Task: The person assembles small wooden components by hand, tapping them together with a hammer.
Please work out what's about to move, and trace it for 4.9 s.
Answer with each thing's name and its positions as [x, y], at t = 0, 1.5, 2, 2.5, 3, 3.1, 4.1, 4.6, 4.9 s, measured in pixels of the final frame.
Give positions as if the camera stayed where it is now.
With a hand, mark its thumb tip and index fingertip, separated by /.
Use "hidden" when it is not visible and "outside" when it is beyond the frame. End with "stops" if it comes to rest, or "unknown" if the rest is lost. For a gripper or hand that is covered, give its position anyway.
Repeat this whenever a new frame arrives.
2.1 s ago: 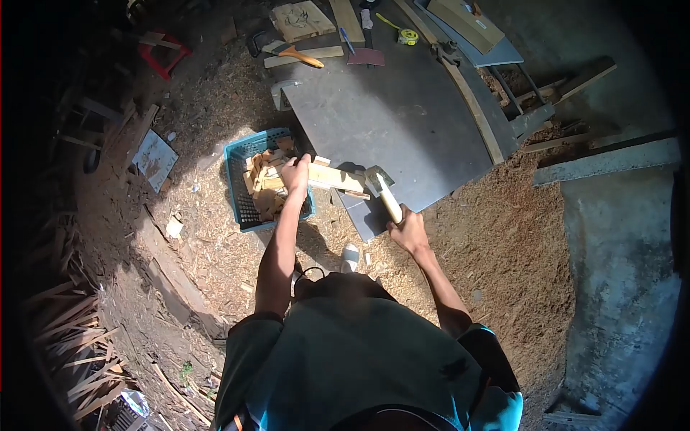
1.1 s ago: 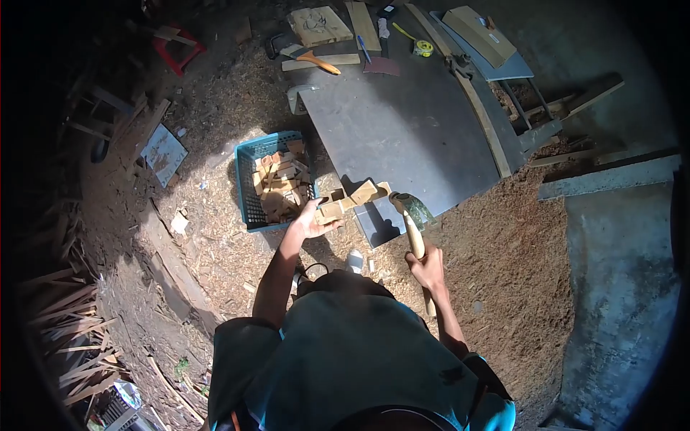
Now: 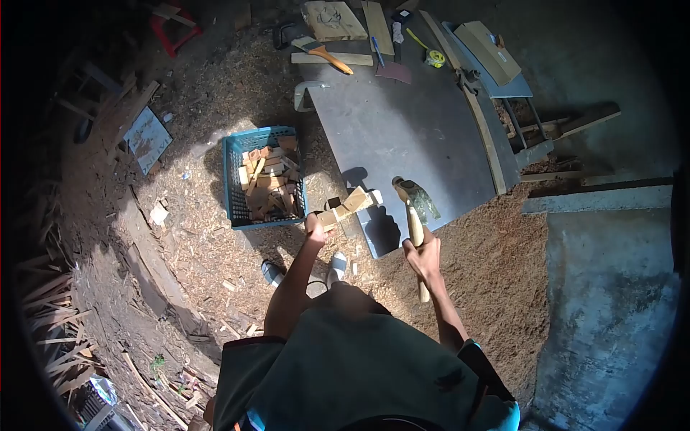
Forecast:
claw hammer with wooden handle: [416, 228] [419, 217] [419, 217] [419, 217] [419, 217] [419, 217] [432, 262] [409, 267] [415, 278]
wooden assembly of a bar with small blocks: [345, 209] [316, 258] [242, 281] [182, 271] [201, 276] [204, 265] [361, 234] [358, 231] [357, 230]
left hand: [312, 210]/[331, 213] [287, 194]/[292, 195] [204, 222]/[220, 217] [169, 281]/[179, 280] [193, 287]/[198, 281] [194, 277]/[201, 270] [344, 251]/[352, 222] [342, 253]/[341, 241] [342, 253]/[340, 237]
right hand: [409, 244]/[412, 233] [370, 232]/[357, 221] [258, 325]/[271, 294] unknown

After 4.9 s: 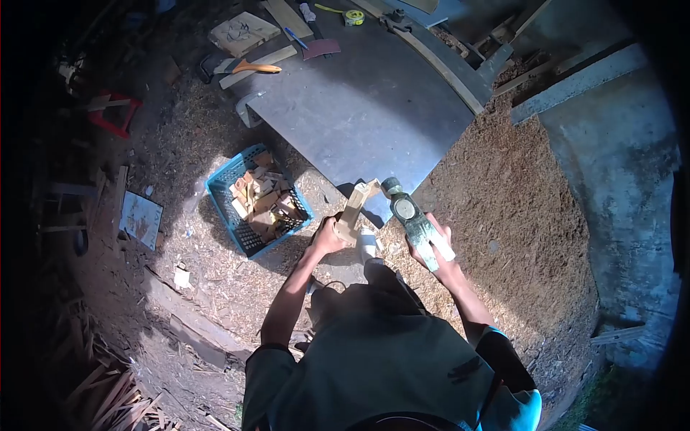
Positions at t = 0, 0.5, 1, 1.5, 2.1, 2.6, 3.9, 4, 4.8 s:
claw hammer with wooden handle: [420, 232] [416, 211] [432, 180] [409, 164] [424, 186] [424, 186] [424, 186] [424, 186] [413, 166]
wooden assembly of a bar with small blocks: [354, 209] [353, 209] [348, 205] [314, 207] [266, 242] [294, 301] [347, 255] [354, 255] [339, 204]
left hand: [349, 237]/[341, 223] [343, 238]/[334, 219] [349, 235]/[349, 228] [331, 245]/[338, 223] [298, 288]/[292, 245] [310, 333]/[294, 306] [354, 302]/[346, 269] [358, 310]/[352, 276] [349, 237]/[346, 228]
right hand: [411, 230]/[412, 218] [411, 219]/[414, 210] [423, 194]/[429, 186] [395, 164]/[402, 148] [268, 198]/[269, 171] [343, 292]/[279, 271] [374, 250]/[364, 221] [382, 244]/[373, 214] [390, 174]/[408, 154]

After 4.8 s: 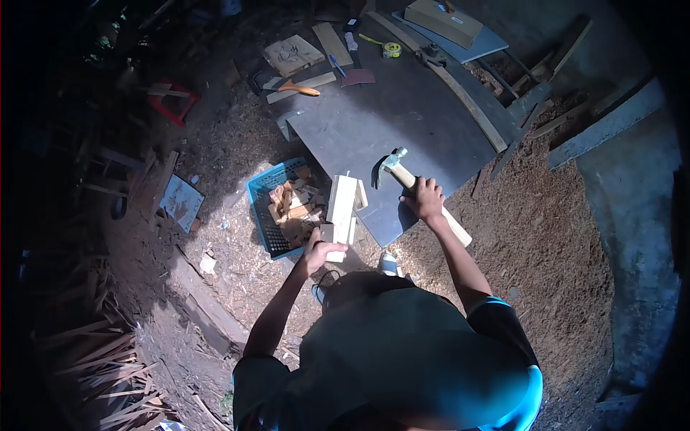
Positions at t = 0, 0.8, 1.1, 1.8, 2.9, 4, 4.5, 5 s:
claw hammer with wooden handle: [422, 194] [357, 216] [378, 199] [303, 228] [186, 241] [208, 217] [247, 221] [227, 228]
wooden assembly of a bar with small blocks: [342, 215] [364, 226] [366, 218] [259, 223] [213, 244] [204, 232] [169, 199] [197, 232]
left hand: [345, 246]/[345, 238] [371, 251]/[375, 253] [366, 247]/[370, 249] [268, 251]/[279, 242] [222, 266]/[224, 258] [216, 248]/[210, 240] [182, 228]/[175, 210] [208, 255]/[202, 241]
right hand: [401, 199]/[420, 183] [348, 224]/[363, 211] [373, 210]/[380, 196] [297, 227]/[300, 220] [188, 223]/[192, 209] [231, 239]/[233, 224] [257, 236]/[265, 234] [243, 251]/[248, 246]

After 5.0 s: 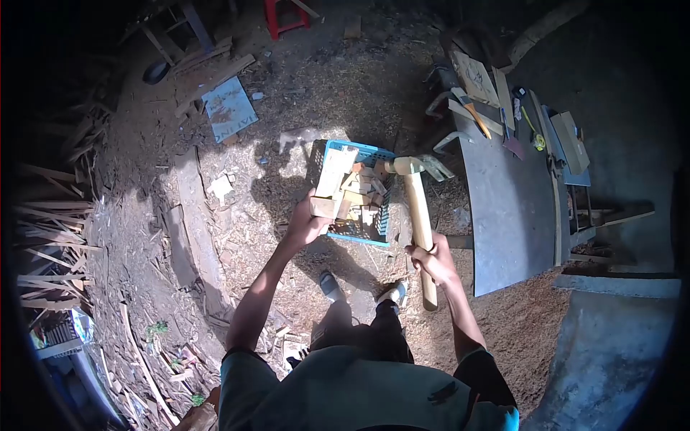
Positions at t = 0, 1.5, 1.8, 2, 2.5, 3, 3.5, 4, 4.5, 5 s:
claw hammer with wooden handle: [420, 221] [506, 247] [515, 249] stops
wooden assembly of a bar with small blocks: [332, 181] [422, 160] [468, 186] [469, 220] [509, 173] [489, 199] [490, 210] [464, 205] [439, 176] [447, 186]
left hand: [332, 217]/[329, 196] [419, 192]/[419, 178] [440, 225]/[438, 195] [445, 237]/[452, 214] [506, 191]/[508, 169] [495, 219]/[482, 191] [499, 228]/[493, 198] [473, 224]/[465, 193] [442, 191]/[417, 158] [441, 198]/[426, 154]
right hand: [410, 250]/[412, 247] [500, 255]/[510, 257] [509, 187]/[511, 169] [504, 199]/[501, 179] [536, 151]/[522, 148] [514, 214]/[514, 186] [505, 217]/[494, 208] [476, 212]/[469, 210] [442, 175]/[444, 181] [463, 190]/[455, 188]

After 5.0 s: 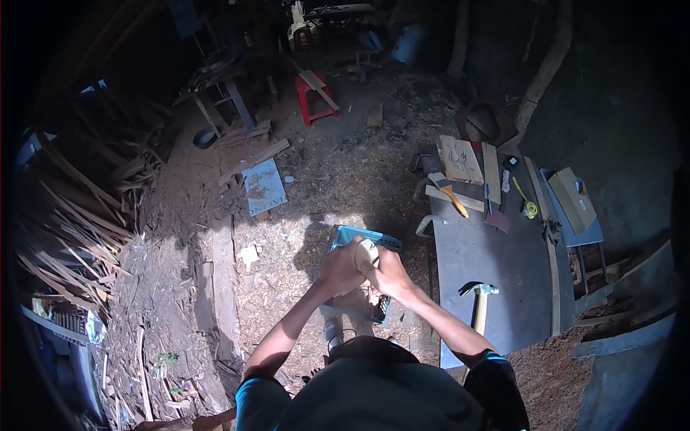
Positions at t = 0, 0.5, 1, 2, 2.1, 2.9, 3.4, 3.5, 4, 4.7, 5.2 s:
claw hammer with wooden handle: [480, 319] [480, 319] [480, 319] [480, 319] [480, 319] [477, 318] [408, 288] [407, 274] [405, 246] [401, 200] [372, 259]
wooden assembly of a bar with small blocks: [364, 261] [361, 262] [374, 253] [385, 274] [377, 271] [343, 254] [336, 249] [336, 247] [335, 217] [319, 234] [323, 186]
left hand: [365, 271]/[358, 237] [365, 274]/[369, 240] [378, 269]/[386, 241] [381, 301]/[377, 270] [373, 298]/[368, 265] [346, 279]/[346, 259] [340, 276]/[343, 271] [338, 274]/[339, 271] [330, 241]/[331, 244] [317, 258]/[322, 252] [316, 214]/[321, 213]
right hand: [365, 263]/[367, 262] [364, 263]/[367, 258] [375, 258]/[378, 250] [413, 261]/[399, 272] [410, 258]/[401, 269] [468, 320]/[483, 319] [397, 288]/[403, 290] [396, 278]/[400, 272] [469, 64]/[521, 22] [388, 216]/[396, 211] [362, 262]/[371, 264]

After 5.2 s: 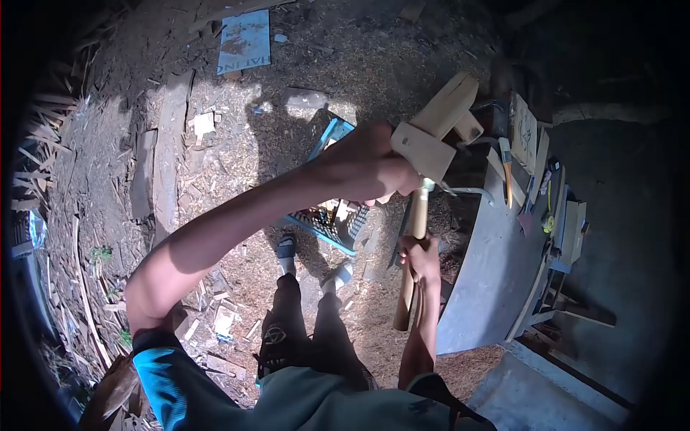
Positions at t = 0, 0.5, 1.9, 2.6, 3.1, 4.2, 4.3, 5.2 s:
claw hammer with wooden handle: [416, 237] [650, 313] [389, 333] [484, 349] [485, 343] [487, 360] [485, 360] [490, 369]
wooden assembly of a bar with small blocks: [438, 124] [377, 155] [328, 218] [478, 312] [447, 299] [466, 309] [462, 314] [490, 293]
left hand: [403, 178]/[404, 171] [359, 201]/[363, 194] [312, 246]/[324, 242] [466, 316]/[468, 310] [440, 295]/[438, 294] [465, 307]/[483, 296] [458, 314]/[480, 300] [484, 305]/[501, 304]

